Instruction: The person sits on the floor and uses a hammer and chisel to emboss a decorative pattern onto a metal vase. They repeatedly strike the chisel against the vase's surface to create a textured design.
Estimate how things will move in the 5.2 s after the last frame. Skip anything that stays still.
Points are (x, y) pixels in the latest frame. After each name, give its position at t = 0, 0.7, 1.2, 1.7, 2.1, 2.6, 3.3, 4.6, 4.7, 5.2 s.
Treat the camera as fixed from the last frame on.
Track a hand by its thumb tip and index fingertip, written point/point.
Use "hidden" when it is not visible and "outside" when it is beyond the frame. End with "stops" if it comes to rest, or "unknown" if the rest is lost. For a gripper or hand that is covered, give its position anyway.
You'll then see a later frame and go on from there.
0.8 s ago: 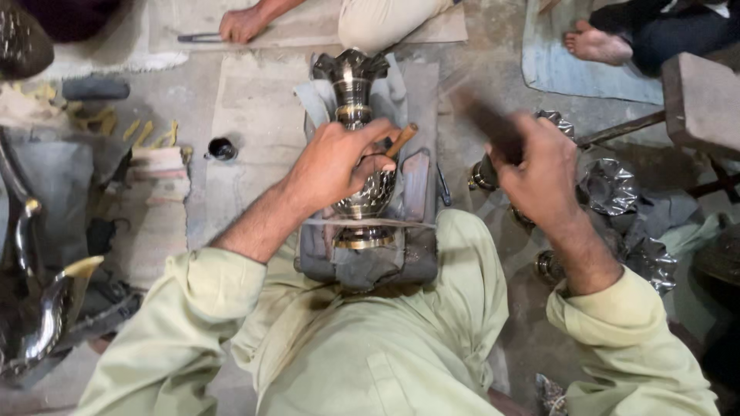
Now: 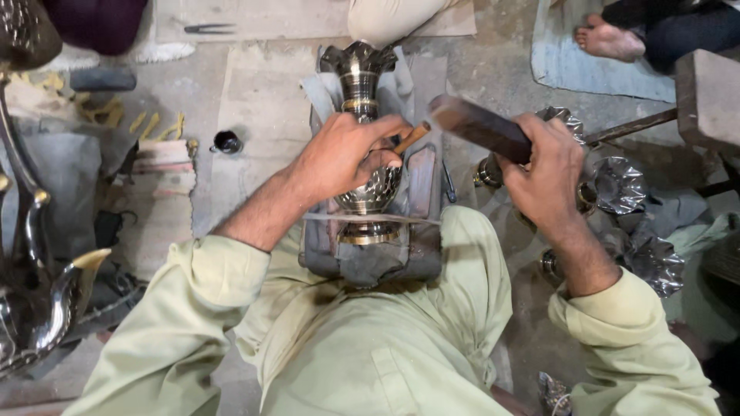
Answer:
small chisel with orange-brown handle: (409, 140) (403, 134) (400, 136) (397, 140) (399, 141) (399, 137) (396, 137) (415, 109) (421, 120) (432, 149)
dark wooden mallet stick: (488, 131) (495, 122) (526, 104) (544, 91) (502, 115) (609, 78) (532, 105) (470, 200) (467, 202) (500, 178)
left hand: (397, 160)/(403, 129) (393, 159)/(393, 127) (392, 155)/(395, 122) (389, 158)/(397, 125) (388, 158)/(395, 127) (390, 156)/(395, 122) (389, 153)/(397, 119) (415, 141)/(415, 111) (416, 151)/(418, 119) (417, 166)/(436, 136)
right hand: (498, 152)/(511, 133) (501, 135)/(515, 121) (506, 132)/(519, 112) (497, 137)/(513, 117) (503, 142)/(516, 124) (536, 113)/(563, 108) (507, 135)/(526, 119) (453, 225)/(454, 203) (450, 227)/(452, 205) (473, 201)/(485, 187)

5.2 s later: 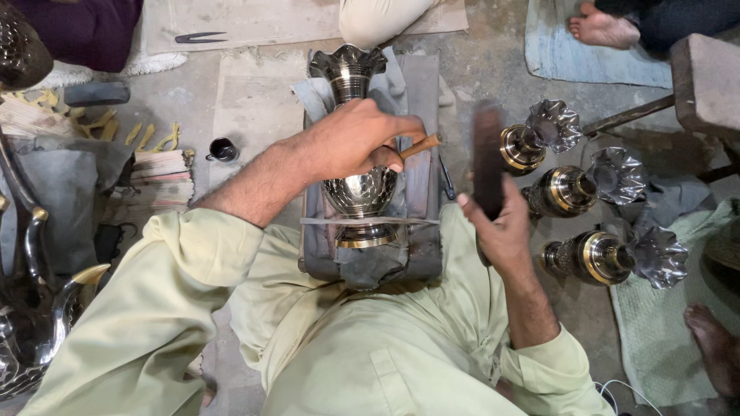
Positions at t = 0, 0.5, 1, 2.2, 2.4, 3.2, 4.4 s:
small chisel with orange-brown handle: (416, 148) (390, 125) (378, 125) (379, 127) (377, 129) (316, 106) (326, 91)
dark wooden mallet stick: (488, 173) (510, 142) (473, 84) (466, 103) (457, 109) (440, 160) (418, 157)
left hand: (402, 166)/(420, 135) (391, 152)/(387, 118) (377, 146)/(372, 112) (377, 148)/(375, 113) (376, 151)/(367, 118) (335, 126)/(321, 105) (346, 103)/(331, 82)
right hand: (462, 198)/(474, 183) (478, 176)/(490, 160) (493, 118)/(499, 94) (498, 126)/(509, 95) (492, 136)/(497, 106) (427, 192)/(432, 180) (396, 167)/(400, 163)

